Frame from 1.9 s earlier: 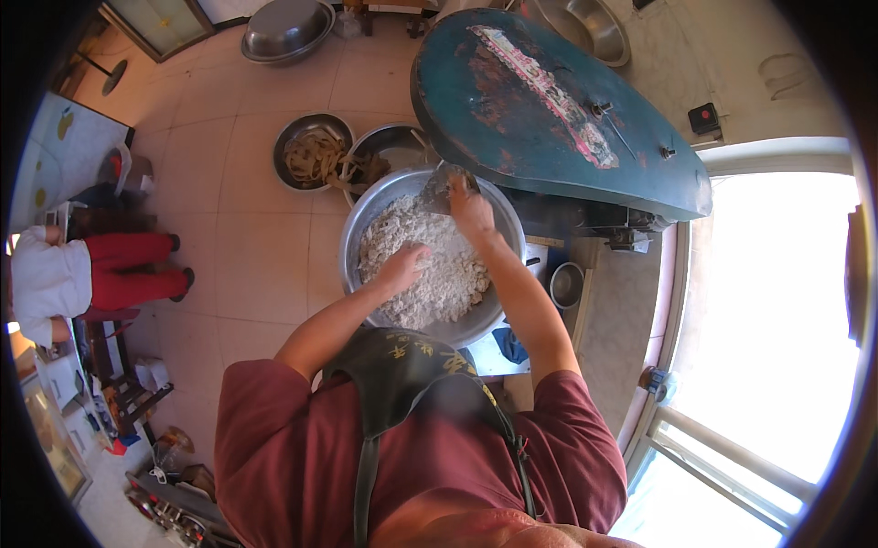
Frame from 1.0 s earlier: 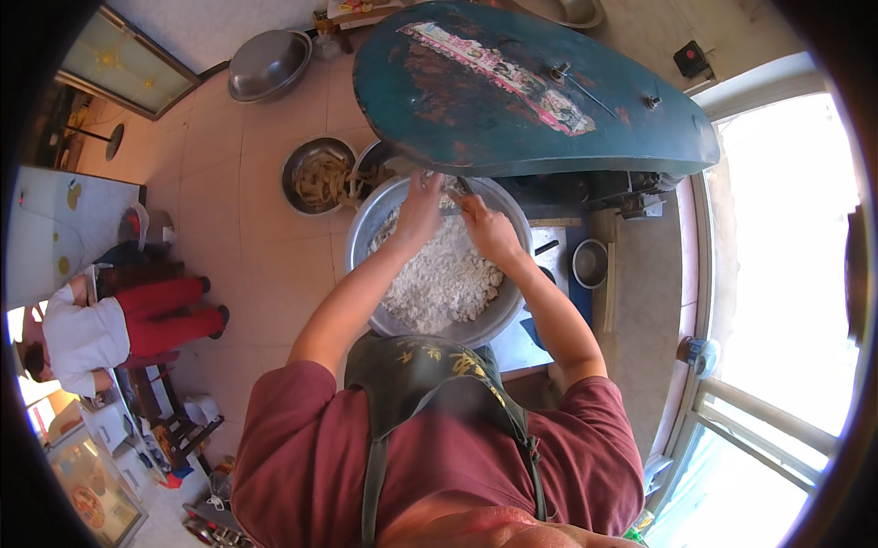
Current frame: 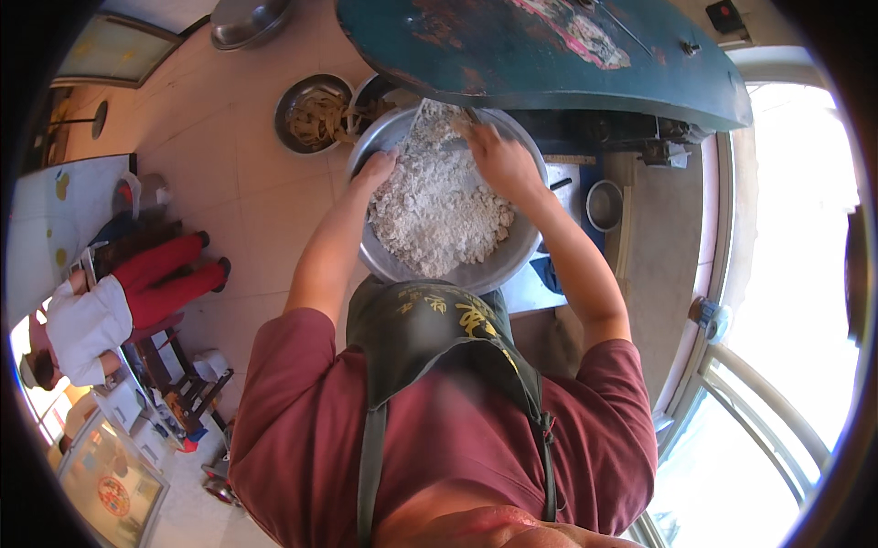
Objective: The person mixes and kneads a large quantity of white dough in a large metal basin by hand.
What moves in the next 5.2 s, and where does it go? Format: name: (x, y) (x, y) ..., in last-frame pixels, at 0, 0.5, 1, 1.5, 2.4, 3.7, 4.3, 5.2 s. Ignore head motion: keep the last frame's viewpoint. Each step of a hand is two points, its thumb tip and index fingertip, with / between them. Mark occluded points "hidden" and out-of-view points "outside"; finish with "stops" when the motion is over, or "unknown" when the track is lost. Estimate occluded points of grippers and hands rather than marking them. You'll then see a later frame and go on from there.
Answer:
short wooden stick: (462, 129) (483, 225) (477, 243) (493, 222) (451, 141) (466, 110) (463, 108) (452, 139)
crumbly white dough: (438, 205) (447, 212) (449, 212) (457, 210) (445, 209) stops
left hand: (402, 153)/(399, 167) (445, 177)/(439, 187) (406, 190)/(413, 204) (452, 194)/(452, 163) (413, 218)/(417, 198) (432, 215)/(440, 201) (447, 218)/(450, 204) (402, 204)/(398, 188)
right hand: (479, 148)/(478, 130) (484, 225)/(488, 231) (475, 245)/(478, 251) (500, 234)/(504, 231) (462, 147)/(460, 135) (471, 127)/(467, 110) (463, 127)/(463, 111) (468, 147)/(461, 126)

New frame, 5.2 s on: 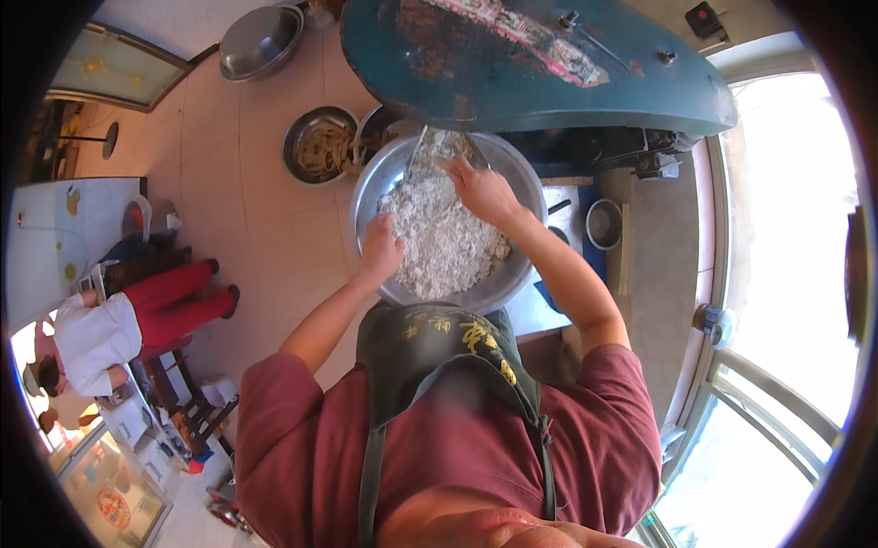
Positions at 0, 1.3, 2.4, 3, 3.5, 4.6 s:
short wooden stick: (444, 164) (467, 180) (454, 141) (446, 136) (447, 143) (458, 150)
left hand: (401, 230)/(397, 215) (424, 249)/(431, 226) (409, 237)/(401, 217) (407, 238)/(410, 220) (414, 245)/(411, 227) (449, 171)/(456, 146)
right hand: (460, 171)/(452, 151) (480, 200)/(477, 181) (467, 164)/(462, 146) (454, 156)/(444, 131) (456, 164)/(449, 142) (466, 160)/(465, 151)

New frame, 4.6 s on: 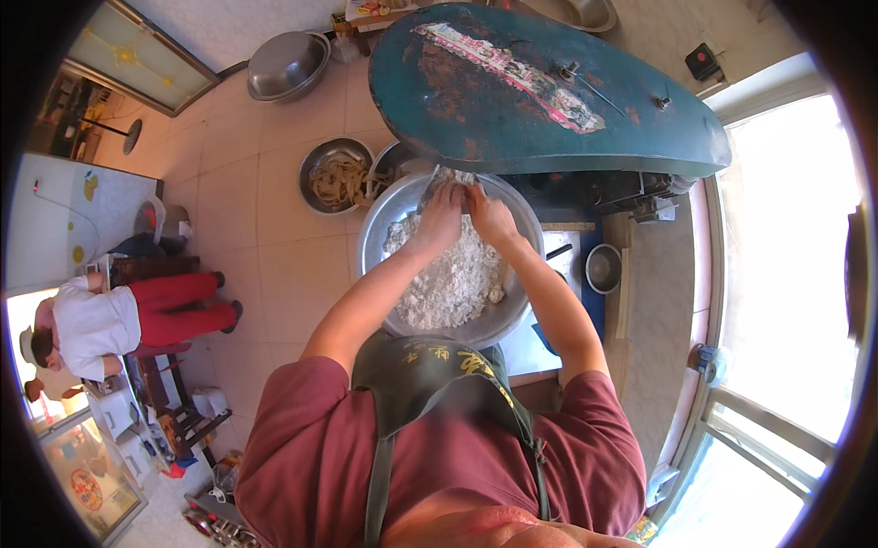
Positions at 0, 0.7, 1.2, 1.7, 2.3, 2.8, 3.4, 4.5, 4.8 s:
short wooden stick: (465, 190) (507, 264) (470, 282) (491, 264) (467, 195) (446, 192) (456, 198) (463, 203) (461, 188)
left hand: (456, 209)/(463, 186) (405, 280)/(395, 280) (426, 245)/(441, 252) (450, 284)/(470, 241) (422, 282)/(436, 269) (423, 280)/(436, 268) (426, 285)/(431, 272) (453, 213)/(460, 194) (430, 272)/(429, 262)
right hand: (472, 200)/(472, 192) (506, 271)/(507, 268) (472, 286)/(475, 286) (502, 278)/(506, 267) (478, 211)/(474, 194) (457, 202)/(458, 190) (465, 211)/(461, 192) (474, 214)/(474, 203) (465, 205)/(463, 189)

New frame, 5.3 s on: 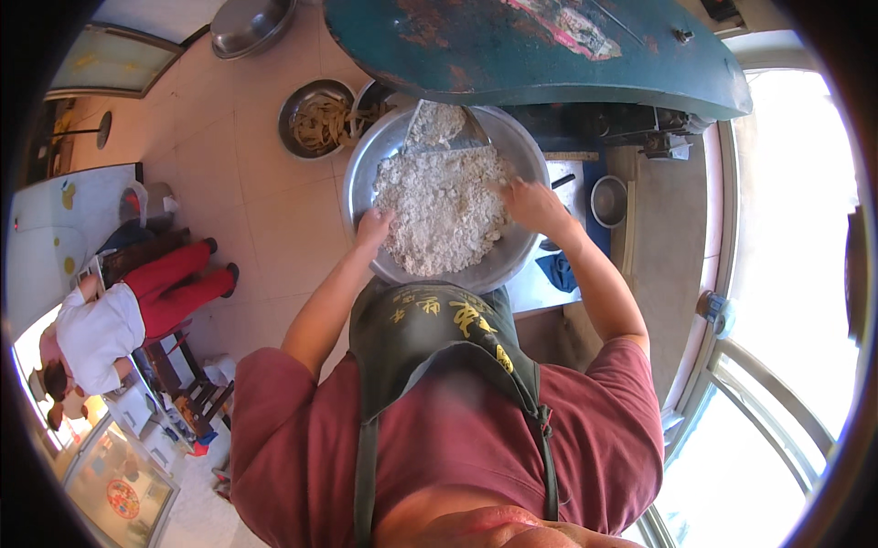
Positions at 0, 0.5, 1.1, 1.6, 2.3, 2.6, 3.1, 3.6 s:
short wooden stick: (505, 188) (468, 211) (501, 212) (485, 228) (485, 234) (507, 222) (481, 149) (448, 124)
left hand: (392, 211)/(386, 215) (414, 187)/(429, 193) (481, 190)/(459, 195) (396, 220)/(385, 204) (427, 180)/(423, 175) (444, 162)/(427, 153) (422, 248)/(435, 217) (436, 211)/(435, 193)
right hand: (503, 200)/(495, 183) (471, 221)/(475, 219) (511, 229)/(514, 218) (498, 245)/(503, 236) (495, 247)/(499, 241) (513, 236)/(517, 233) (493, 169)/(494, 149) (460, 144)/(462, 132)

